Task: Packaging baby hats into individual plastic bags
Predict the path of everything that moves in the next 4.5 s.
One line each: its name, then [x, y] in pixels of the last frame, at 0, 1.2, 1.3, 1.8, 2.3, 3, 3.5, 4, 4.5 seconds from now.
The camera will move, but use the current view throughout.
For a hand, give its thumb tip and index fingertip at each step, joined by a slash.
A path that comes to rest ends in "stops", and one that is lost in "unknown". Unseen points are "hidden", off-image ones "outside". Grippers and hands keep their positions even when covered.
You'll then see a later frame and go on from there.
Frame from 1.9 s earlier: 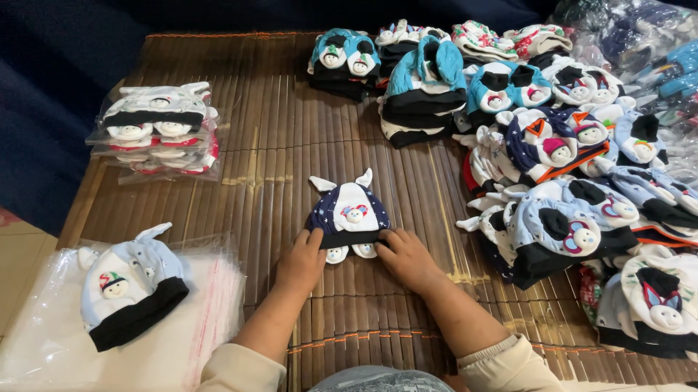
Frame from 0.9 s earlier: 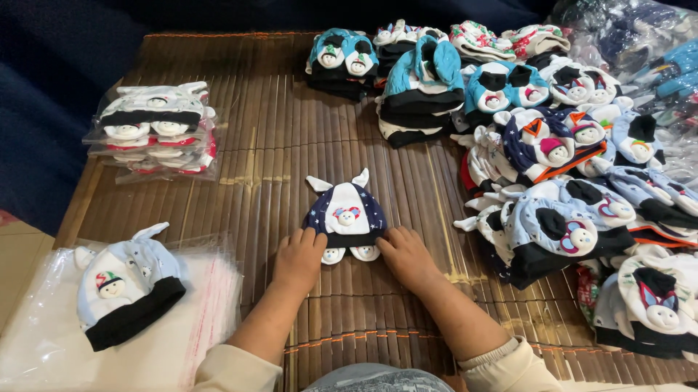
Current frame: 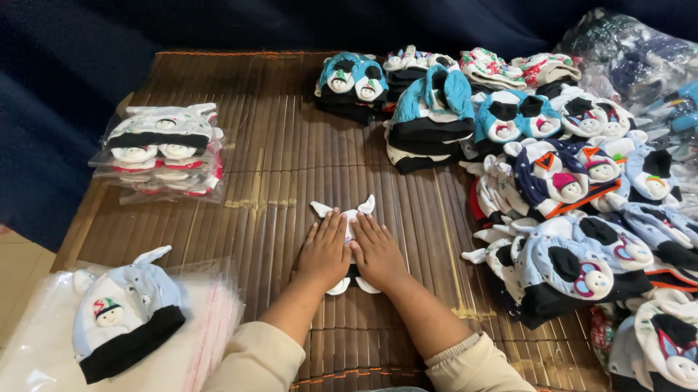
navy and white baby hat with booties: [350, 245] [348, 249] [348, 249] [348, 249] [348, 249] [355, 244] [377, 253] [382, 256] [390, 257]
clear plastic bag: hidden hidden hidden [154, 336] [224, 315] [282, 263] [276, 253] stops
left hand: [346, 247]/[344, 216] [188, 346]/[188, 318] [186, 342]/[186, 316] [194, 338]/[186, 315] [188, 331]/[172, 313] [306, 275]/[286, 257] [316, 261]/[293, 258] [344, 280]/[350, 250] [369, 283]/[389, 266]
right hand: [352, 245]/[352, 221] [293, 264]/[292, 241] [258, 298]/[250, 272] [215, 308]/[206, 310] [290, 291]/[284, 285] [379, 247]/[401, 244] [395, 252]/[409, 239] [398, 263]/[419, 241] [409, 260]/[424, 242]

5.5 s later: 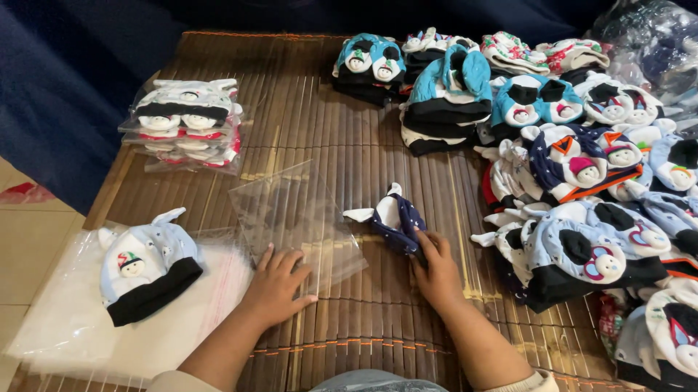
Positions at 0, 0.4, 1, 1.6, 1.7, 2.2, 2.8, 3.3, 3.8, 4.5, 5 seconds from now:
navy and white baby hat with booties: [400, 223] [438, 232] [409, 258] [397, 233] [397, 232] [376, 220] [373, 216] [366, 213] [372, 207] [376, 213] [364, 202]
clear plastic bag: [297, 229] [317, 201] [342, 193] [352, 197] [353, 194] [369, 196] [372, 201] [370, 206] [376, 210] [380, 217] [368, 210]
left hand: [313, 297]/[308, 267] [333, 248]/[336, 238] [364, 235]/[365, 230] [378, 234]/[379, 223] [382, 236]/[378, 219] [391, 249]/[406, 219] [394, 264]/[407, 225] [388, 248]/[399, 217] [385, 261]/[400, 229] [390, 268]/[409, 240] [396, 268]/[413, 250]
right hand: [415, 260]/[418, 232] [461, 262]/[462, 233] [444, 286]/[437, 255] [408, 261]/[419, 237] [402, 259]/[418, 233] [386, 251]/[404, 232] [386, 255]/[398, 229] [383, 244]/[387, 217] [380, 243]/[389, 213] [379, 273]/[374, 245] [372, 259]/[363, 229]

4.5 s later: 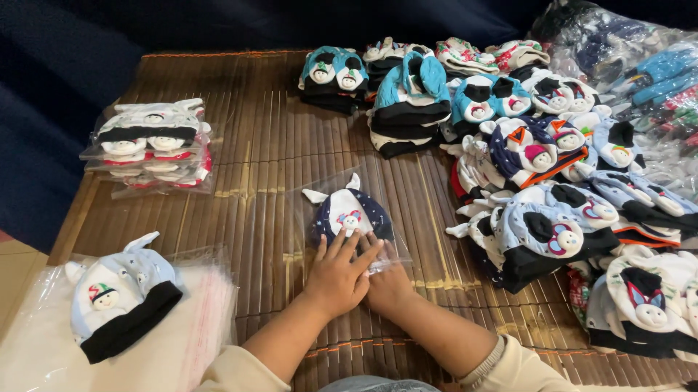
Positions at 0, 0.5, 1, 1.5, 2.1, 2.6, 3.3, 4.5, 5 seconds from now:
navy and white baby hat with booties: [349, 220] [337, 210] [336, 207] [333, 204] [332, 206] [329, 209] [326, 229] stops
clear plastic bag: [352, 223] [340, 218] [337, 218] [336, 217] [336, 221] [335, 228] [329, 250] stops
left hand: [366, 272]/[382, 242] [372, 272]/[387, 252] [373, 274]/[385, 258] [369, 275]/[380, 256] [296, 244]/[279, 225] [292, 246]/[280, 226] [325, 230]/[317, 200] [314, 233]/[308, 204] [301, 272]/[302, 232]
right hand: [357, 278]/[350, 251] [349, 266]/[337, 237] [337, 266]/[326, 236] [323, 246]/[322, 220] [389, 237]/[387, 242] [384, 233]/[387, 230] [331, 224]/[327, 198] [349, 224]/[354, 192] [367, 261]/[359, 230]

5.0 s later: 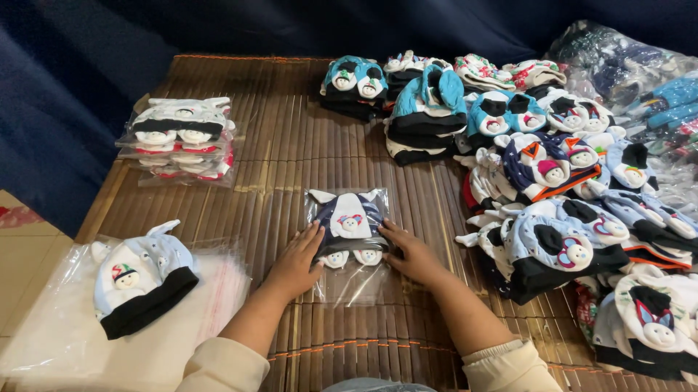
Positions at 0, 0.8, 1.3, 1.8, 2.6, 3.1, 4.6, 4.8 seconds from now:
left hand: [321, 265]/[324, 227] [321, 258]/[325, 225] [339, 240]/[339, 209] [350, 242]/[343, 209] [305, 256]/[298, 259] [304, 255]/[300, 254] [306, 249]/[308, 247] [305, 243]/[309, 241]
right hand: [385, 260]/[379, 229] [385, 253]/[379, 223] [366, 241]/[365, 213] [355, 239]/[360, 211] [403, 251]/[407, 248] [396, 256]/[401, 250] [408, 248]/[406, 247] [411, 243]/[409, 242]

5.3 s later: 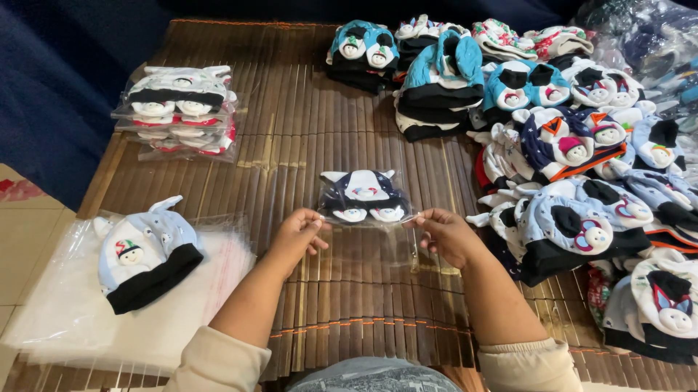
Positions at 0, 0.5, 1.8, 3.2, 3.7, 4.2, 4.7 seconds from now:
navy and white baby hat with booties: [363, 196] [361, 203] [362, 201] [363, 213] [361, 215] stops
left hand: [318, 223]/[319, 219] [326, 244]/[320, 243] [318, 236]/[319, 233] [312, 233]/[309, 234] [319, 195]/[318, 197] [343, 195]/[337, 173] [360, 208]/[358, 181]
right hand: [419, 218]/[417, 217] [408, 241]/[408, 241] [406, 240]/[407, 233] [408, 242]/[414, 243] [403, 208]/[407, 209] [388, 197]/[395, 180] [362, 208]/[367, 187]

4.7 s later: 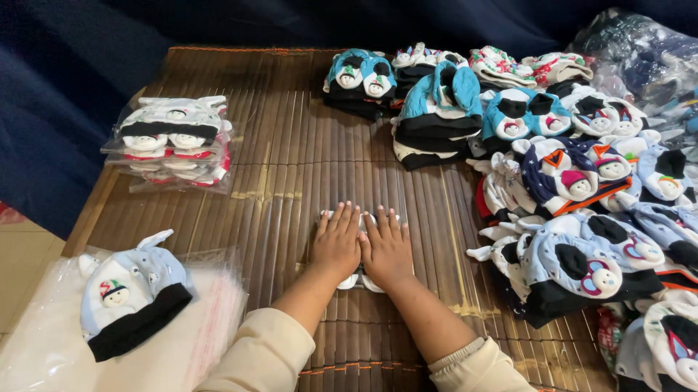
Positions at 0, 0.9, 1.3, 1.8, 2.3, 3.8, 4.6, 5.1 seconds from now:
navy and white baby hat with booties: [360, 248] [361, 245] [361, 248] [361, 253] [359, 252] [336, 261] [332, 265] [329, 264]
clear plastic bag: [360, 250] [361, 247] [361, 251] [361, 255] [359, 254] [337, 262] [332, 267] [329, 265]
left hand: [360, 237]/[357, 209] [357, 235]/[356, 208] [357, 232]/[351, 206] [345, 241]/[334, 215] [336, 244]/[322, 216] [296, 256]/[316, 261] [304, 263]/[308, 256] [299, 254]/[302, 248]
right hand: [362, 237]/[366, 215] [361, 234]/[366, 215] [368, 232]/[371, 214] [369, 247]/[374, 222] [367, 247]/[372, 223] [323, 305]/[318, 272] [332, 304]/[330, 265] [332, 296]/[331, 256]

